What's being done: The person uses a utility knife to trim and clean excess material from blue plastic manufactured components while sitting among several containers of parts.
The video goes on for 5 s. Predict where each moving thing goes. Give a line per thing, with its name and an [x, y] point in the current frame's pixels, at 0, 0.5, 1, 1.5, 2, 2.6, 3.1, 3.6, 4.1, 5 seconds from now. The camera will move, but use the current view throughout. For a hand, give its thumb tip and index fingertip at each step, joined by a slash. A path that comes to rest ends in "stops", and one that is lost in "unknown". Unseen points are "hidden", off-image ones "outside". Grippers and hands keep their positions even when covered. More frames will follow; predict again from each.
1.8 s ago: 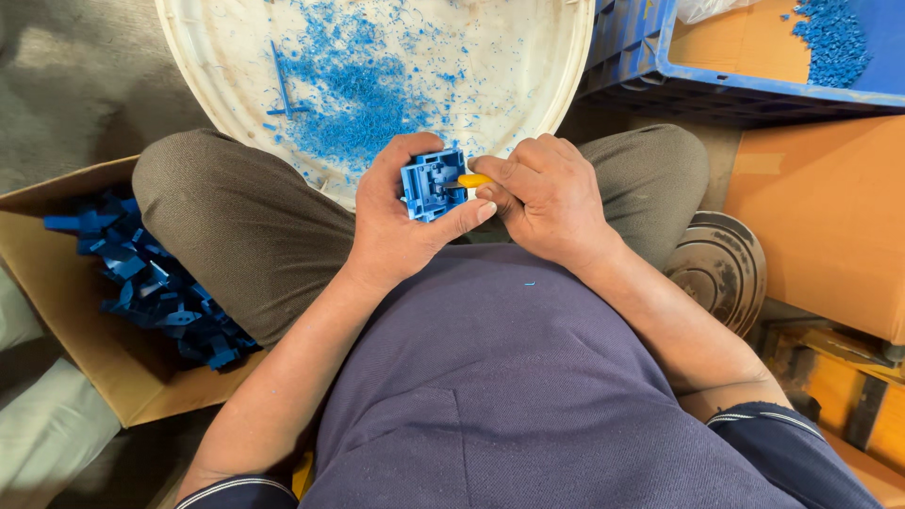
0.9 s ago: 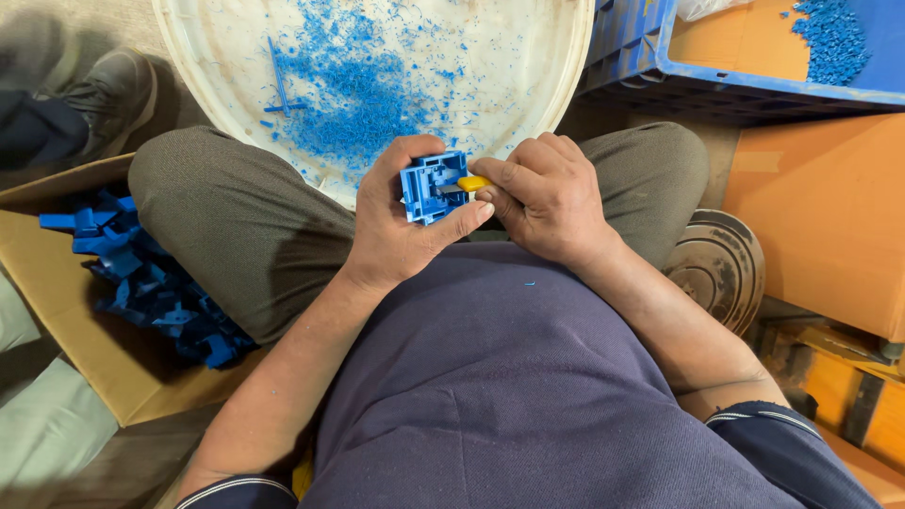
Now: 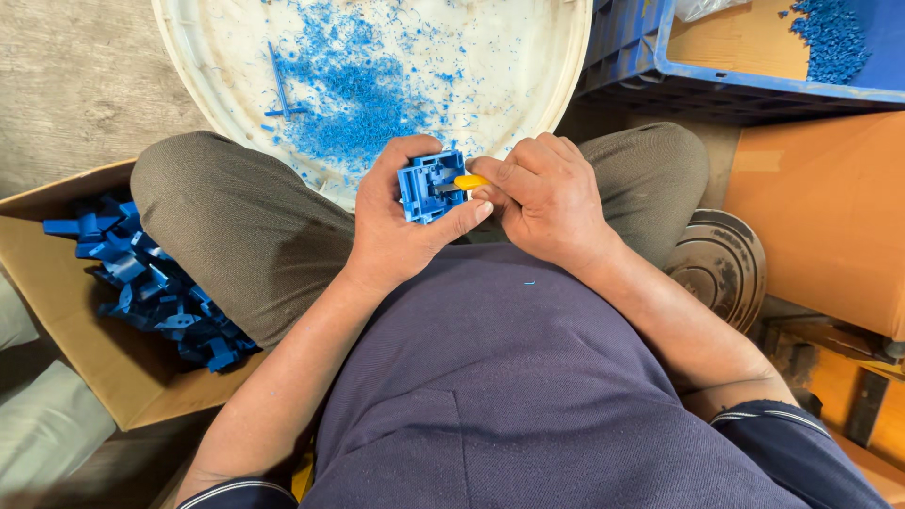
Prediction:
yellow utility knife: [471, 181] [462, 183] [463, 194] [479, 177] [514, 172] [529, 121] [516, 136] [479, 159] [498, 126] [466, 156]
blue plastic housing part: [431, 187] [435, 187] [434, 185] [424, 183] [426, 201] [383, 180] [415, 182] [437, 159] [438, 163] [418, 176]
left hand: [483, 208]/[439, 153] [475, 205]/[443, 155] [467, 219]/[451, 161] [466, 229]/[443, 158] [473, 245]/[445, 163] [407, 215]/[385, 156] [422, 196]/[414, 147] [436, 187]/[429, 118] [464, 200]/[414, 123] [423, 182]/[407, 148]
right hand: [487, 191]/[475, 167] [473, 188]/[481, 190] [470, 204]/[474, 194] [486, 188]/[475, 179] [486, 189]/[484, 158] [513, 132]/[506, 114] [499, 156]/[489, 142] [458, 180]/[464, 135] [477, 142]/[464, 134] [464, 161]/[459, 144]

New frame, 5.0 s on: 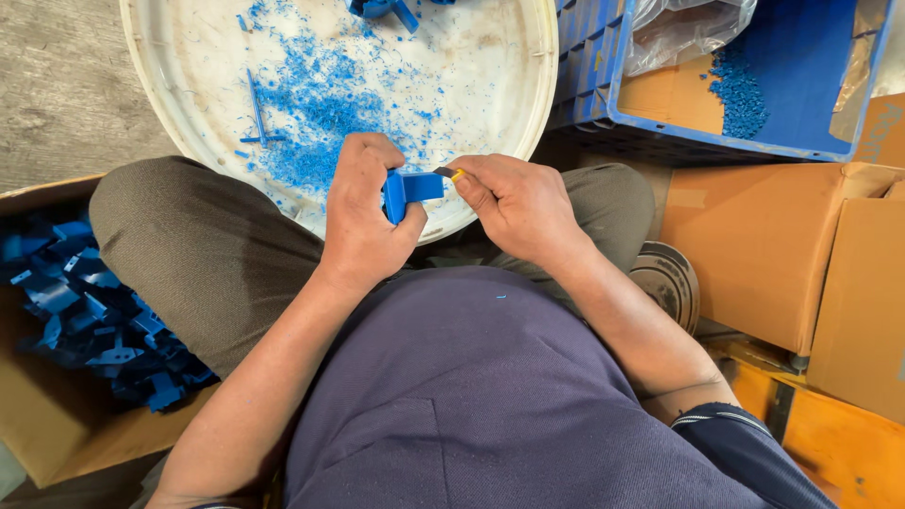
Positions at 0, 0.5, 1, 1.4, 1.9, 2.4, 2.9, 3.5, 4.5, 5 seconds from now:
yellow utility knife: [455, 174] [447, 188] [438, 180] [463, 188] [472, 180] [467, 192] [469, 192] [462, 199] [463, 214] [460, 212]
blue plastic housing part: [409, 191] [375, 182] [399, 201] [393, 190] [393, 190] [406, 207] [403, 206] [405, 203] [414, 238] [411, 233]
left hand: [411, 197]/[400, 162] [401, 195]/[378, 148] [419, 207]/[408, 165] [399, 200]/[378, 166] [418, 203]/[384, 160] [429, 207]/[409, 177] [421, 196]/[403, 179] [424, 204]/[402, 183] [412, 203]/[428, 196] [411, 197]/[424, 193]
right hand: [454, 178]/[449, 162] [454, 204]/[443, 185] [424, 195]/[427, 175] [445, 203]/[437, 181] [446, 202]/[450, 169] [447, 202]/[451, 196] [441, 216]/[462, 195] [451, 208]/[451, 198] [427, 241]/[472, 222] [428, 231]/[476, 220]

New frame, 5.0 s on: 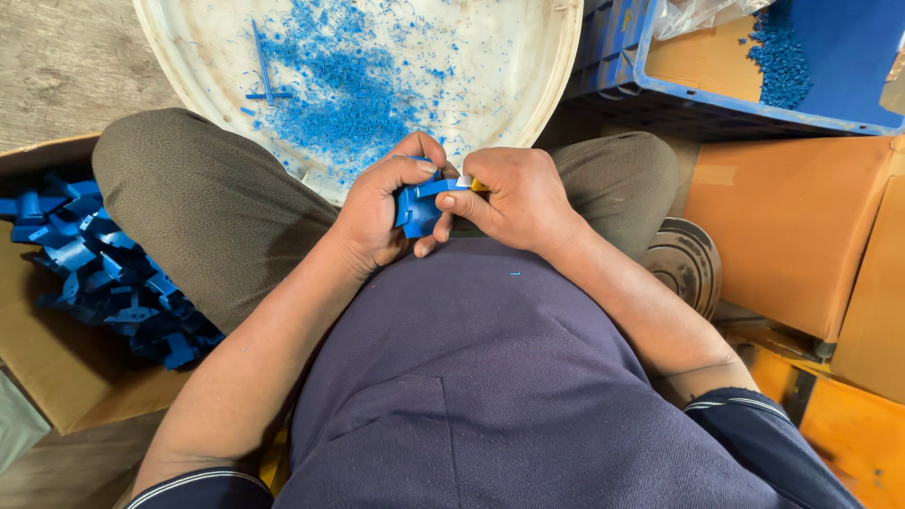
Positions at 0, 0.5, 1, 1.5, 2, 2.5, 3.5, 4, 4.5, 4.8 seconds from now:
yellow utility knife: [474, 184] [525, 214] [497, 154] [487, 160] [514, 188] [594, 57] [602, 129] [612, 122] [614, 112] [614, 112]
blue plastic housing part: [423, 205] [202, 192] hidden hidden hidden hidden hidden hidden hidden hidden
open cardboard box of blue parts: [85, 280] [85, 280] [85, 280] [127, 259] [166, 227] [47, 332] [47, 332] [47, 332] [116, 305] [134, 293]
large round white lid tray: [358, 35] [358, 35] [358, 35] [358, 35] [358, 35] [365, 31] [417, 8] [433, 9] [405, 23] [405, 23]
left hand: [424, 167]/[437, 163] [198, 167]/[179, 154] [229, 233]/[187, 224] [273, 246]/[259, 233] [251, 236]/[249, 239] [131, 156]/[63, 124] [286, 18]/[196, 52] [174, 79]/[113, 47] [219, 245]/[215, 242] [265, 245]/[262, 252]
right hand: [440, 203]/[490, 193] [495, 151]/[490, 169] [477, 157]/[479, 168] [471, 177]/[477, 164] [481, 205]/[479, 185] [556, 69]/[585, 41] [567, 91]/[578, 88] [565, 76]/[577, 71] [577, 77]/[588, 75] [578, 79]/[591, 78]

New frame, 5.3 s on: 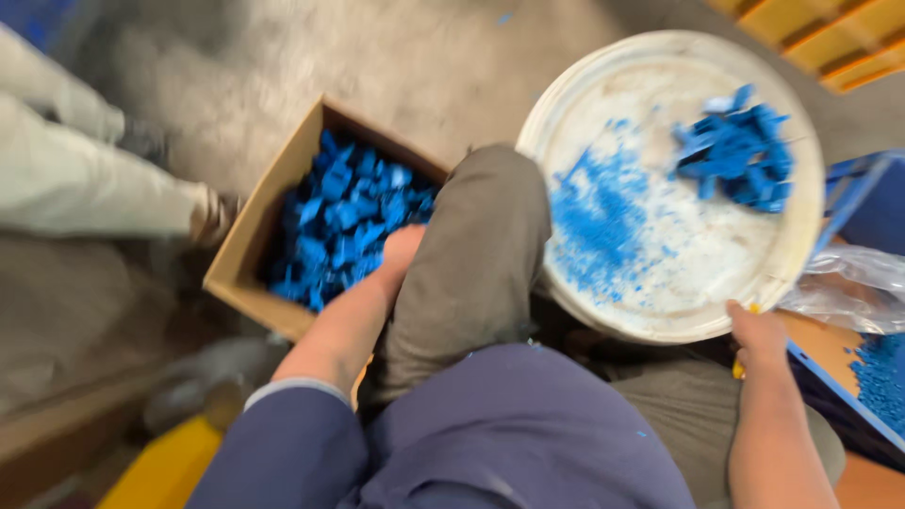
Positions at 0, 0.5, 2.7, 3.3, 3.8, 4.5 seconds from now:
yellow utility knife: [744, 351] [729, 295] [644, 301] [666, 339] [647, 338] [656, 340]
blue plastic housing part: hidden hidden [609, 288] [628, 336] [614, 326] [625, 320]
open cardboard box of blue parts: [337, 226] [325, 222] hidden [318, 246] stops
left hand: [436, 241]/[429, 244] [415, 279]/[422, 252] [505, 224]/[485, 194] [621, 335]/[641, 320] [617, 326]/[635, 310] [505, 114]/[477, 75]
right hand: [721, 294]/[730, 309] [709, 287]/[730, 302] [622, 301]/[626, 295] [632, 333]/[643, 323] [618, 325]/[623, 323] [647, 311]/[643, 301]

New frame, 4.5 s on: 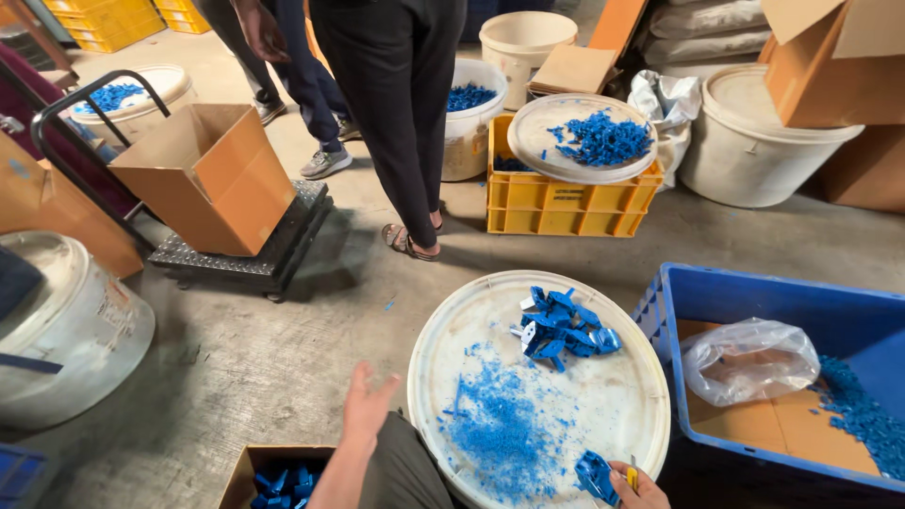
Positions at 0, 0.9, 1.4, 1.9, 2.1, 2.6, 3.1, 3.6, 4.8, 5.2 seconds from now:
yellow utility knife: [632, 479] [629, 466] [626, 469] [645, 493] [622, 489] [618, 474] [606, 465] [592, 455] outside [631, 484]
blue plastic housing part: [597, 476] [590, 467] [581, 466] [608, 464] [582, 463] [576, 470] [564, 442] [557, 449] outside [601, 441]
left hand: [394, 374]/[367, 358] [571, 317]/[587, 301] [132, 431]/[131, 425] [304, 205]/[297, 223] [510, 254]/[533, 267] [528, 392]/[519, 356] [411, 410]/[393, 389] [405, 388]/[383, 371] [369, 346]/[370, 343] [325, 385]/[332, 377]
right hand: [604, 456]/[599, 448] [602, 456]/[598, 450] [582, 438]/[584, 432] [617, 467]/[615, 460] [604, 472]/[604, 465] [578, 454]/[576, 438] [582, 428]/[586, 418] [573, 453]/[575, 446] outside [623, 449]/[616, 444]

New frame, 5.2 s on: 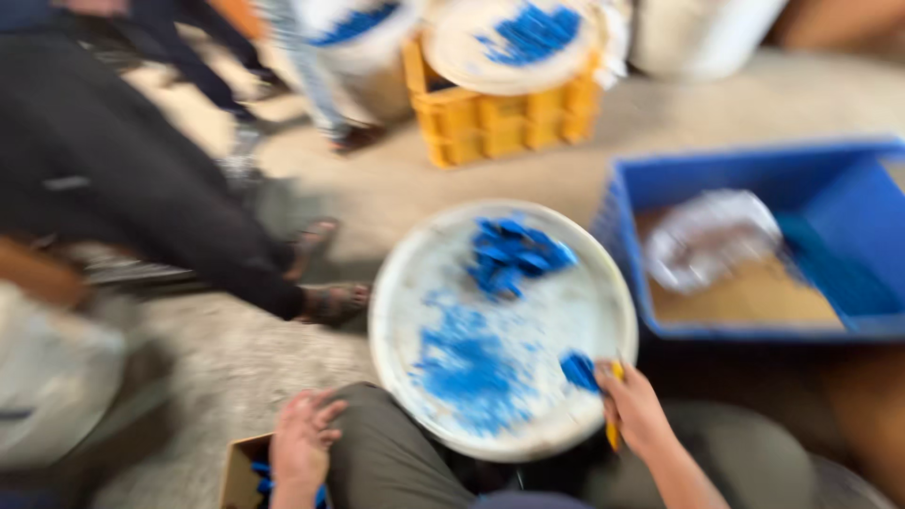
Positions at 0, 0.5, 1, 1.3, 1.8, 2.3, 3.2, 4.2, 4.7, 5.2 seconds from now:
yellow utility knife: [615, 403] [599, 388] [593, 406] [594, 405] [600, 403] [604, 407] [628, 382] [568, 410] [528, 428] [531, 438]
blue plastic housing part: [580, 372] [564, 392] [555, 393] [556, 392] [559, 391] [563, 397] [587, 377] [501, 435] [513, 446] [516, 451]
left hand: [302, 404]/[307, 393] [307, 400]/[305, 393] [304, 402]/[300, 399] [308, 403]/[306, 400] [355, 398]/[340, 396] [386, 413]/[365, 408] outside [485, 409]/[498, 409] [508, 412]/[515, 418] [509, 418]/[511, 412]
right hand: [600, 374]/[595, 370] [580, 389]/[577, 383] [570, 390]/[567, 384] [571, 389]/[568, 384] [574, 387]/[572, 381] [579, 398]/[577, 389] [598, 371]/[598, 362] [530, 428]/[520, 414] [502, 479]/[523, 423] [506, 487]/[529, 437]

